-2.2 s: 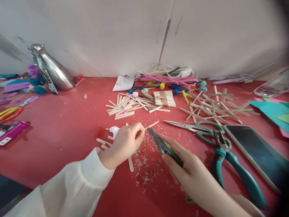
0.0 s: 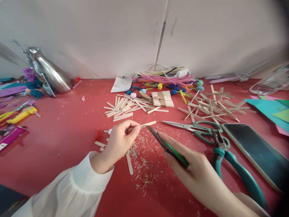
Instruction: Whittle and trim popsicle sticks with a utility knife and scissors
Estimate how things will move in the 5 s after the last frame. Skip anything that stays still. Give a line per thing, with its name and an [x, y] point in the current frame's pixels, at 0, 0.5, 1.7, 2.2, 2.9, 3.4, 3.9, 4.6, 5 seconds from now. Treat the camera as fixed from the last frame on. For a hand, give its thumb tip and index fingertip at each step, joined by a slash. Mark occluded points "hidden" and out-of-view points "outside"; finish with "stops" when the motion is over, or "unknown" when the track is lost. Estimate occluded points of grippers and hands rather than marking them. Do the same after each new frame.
green and black utility knife: [172, 151] [172, 155] [171, 161] [168, 153] [168, 160] [167, 159] [183, 143] [179, 145] [193, 141]
slotted wooden popsicle stick: [144, 125] [144, 127] [144, 129] [145, 121] [147, 123] [147, 125] [151, 128] [151, 146] [160, 147]
left hand: [139, 127]/[140, 132] [138, 128]/[138, 132] [139, 128]/[139, 134] [137, 124]/[138, 124] [139, 126]/[140, 128] [141, 129]/[142, 130] [141, 128]/[140, 130] [158, 146]/[158, 160] [154, 146]/[154, 151]
right hand: [169, 155]/[157, 135] [171, 155]/[157, 135] [169, 159]/[155, 137] [167, 156]/[160, 133] [164, 153]/[157, 135] [162, 152]/[157, 135] [172, 140]/[172, 135] [163, 146]/[167, 149] [174, 139]/[178, 141]

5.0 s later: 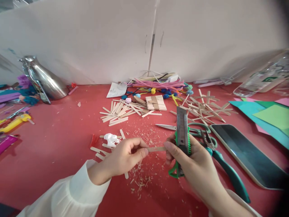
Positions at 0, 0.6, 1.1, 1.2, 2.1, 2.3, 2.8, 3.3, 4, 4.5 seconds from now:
green and black utility knife: [182, 142] [163, 153] [161, 155] [162, 160] [161, 158] [161, 158] [161, 159] [163, 163] [161, 158] [161, 158]
slotted wooden popsicle stick: [153, 149] [138, 128] [139, 128] [141, 130] [137, 132] [137, 132] [138, 133] [138, 134] [138, 131] [138, 131]
left hand: [148, 149]/[148, 155] [133, 131]/[133, 137] [135, 133]/[133, 140] [139, 136]/[137, 142] [140, 138]/[140, 146] [140, 138]/[139, 147] [137, 139]/[134, 150] stops
right hand: [165, 141]/[170, 143] [156, 159]/[151, 137] [154, 158]/[149, 139] [155, 155]/[151, 139] [160, 161]/[149, 141] [160, 162]/[149, 141] [160, 163]/[148, 141] [165, 161]/[150, 140] [157, 159]/[148, 140] [157, 160]/[149, 138]

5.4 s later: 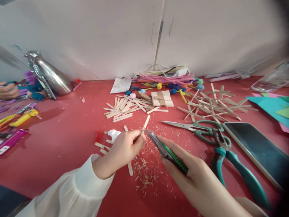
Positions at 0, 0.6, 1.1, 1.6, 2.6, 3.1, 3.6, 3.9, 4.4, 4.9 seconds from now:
green and black utility knife: [169, 155] [169, 158] [185, 141] [181, 143] [166, 153] [168, 162] [167, 157] [167, 157] [176, 156] [168, 155]
slotted wooden popsicle stick: [143, 130] [145, 132] [151, 138] [157, 153] [143, 127] stops
left hand: [143, 136]/[134, 145] [142, 138]/[134, 145] [148, 143]/[152, 150] [155, 153]/[155, 164] [141, 132]/[139, 140] [141, 132]/[138, 140] [142, 132]/[138, 141] [142, 134]/[138, 142] [141, 133]/[139, 141] [143, 133]/[141, 140]
right hand: [166, 159]/[155, 136] [168, 161]/[154, 136] [174, 138]/[175, 135] [168, 141]/[170, 142] [162, 156]/[152, 136] [161, 153]/[155, 137] [160, 155]/[155, 137] [163, 157]/[153, 137] [175, 156]/[161, 135] [163, 158]/[157, 138]

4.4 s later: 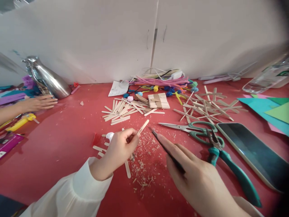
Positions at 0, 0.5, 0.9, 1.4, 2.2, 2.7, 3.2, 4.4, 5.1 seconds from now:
green and black utility knife: [172, 157] [164, 157] [165, 158] [165, 161] [175, 149] [172, 149] [178, 142] [164, 154] [163, 154]
slotted wooden popsicle stick: [140, 131] [141, 130] [142, 131] [143, 134] [151, 147] [152, 157] [152, 142] [141, 129] [140, 131]
left hand: [139, 136]/[136, 143] [141, 135]/[138, 143] [141, 136]/[137, 145] [140, 138]/[136, 148] [146, 148]/[152, 153] [150, 155]/[143, 167] [146, 145]/[144, 151] [141, 136]/[140, 139] [140, 136]/[140, 138]
right hand: [171, 157]/[157, 137] [160, 160]/[154, 140] [160, 160]/[155, 139] [163, 163]/[151, 140] [161, 141]/[170, 152] [159, 153]/[167, 155] [167, 141]/[170, 138] [161, 156]/[154, 137] [160, 158]/[151, 139]

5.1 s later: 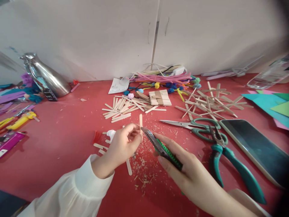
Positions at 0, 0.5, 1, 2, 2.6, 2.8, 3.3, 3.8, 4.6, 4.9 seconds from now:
green and black utility knife: [164, 151] [163, 153] [165, 156] [161, 153] [168, 153] [175, 145] [165, 151] [165, 152] [168, 154] [169, 158]
slotted wooden popsicle stick: [141, 128] [138, 133] [138, 134] [140, 134] [155, 162] [159, 149] [140, 127] [142, 128] stops
left hand: [141, 134]/[141, 135] [138, 126]/[139, 132] [135, 126]/[134, 129] [137, 128]/[137, 133] [158, 149]/[153, 150] [161, 160]/[156, 160] [139, 132]/[141, 137] [140, 134]/[141, 139] [140, 133]/[140, 142] [139, 132]/[139, 142]
right hand: [161, 156]/[152, 137] [163, 158]/[150, 138] [167, 161]/[151, 140] [176, 169]/[151, 146] [153, 153]/[158, 154] [160, 143]/[166, 148] [161, 155]/[154, 137] [160, 154]/[154, 136] [160, 153]/[157, 133] [159, 154]/[155, 138]

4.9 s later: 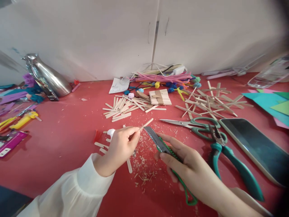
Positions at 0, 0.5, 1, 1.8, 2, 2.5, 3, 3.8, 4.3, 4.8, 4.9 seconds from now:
green and black utility knife: [168, 156] [170, 157] [169, 158] [181, 138] [176, 143] [169, 150] [172, 147] [167, 153] [168, 156] [167, 160] [168, 158]
slotted wooden popsicle stick: [142, 128] [141, 127] [142, 128] [156, 143] [144, 128] [148, 144] [149, 143] [142, 124] [144, 124] stops
left hand: [139, 131]/[139, 140] [140, 131]/[140, 138] [139, 132]/[138, 143] [149, 144]/[148, 150] [144, 134]/[142, 138] [157, 152]/[152, 154] [147, 139]/[145, 152] [138, 128]/[136, 134] [139, 129]/[137, 135] stops
right hand: [159, 152]/[155, 136] [160, 150]/[157, 133] [159, 152]/[155, 135] [168, 137]/[172, 136] [168, 143]/[167, 130] [156, 150]/[159, 145] [161, 149]/[163, 144] [162, 148]/[157, 132] [160, 150]/[156, 135] stops

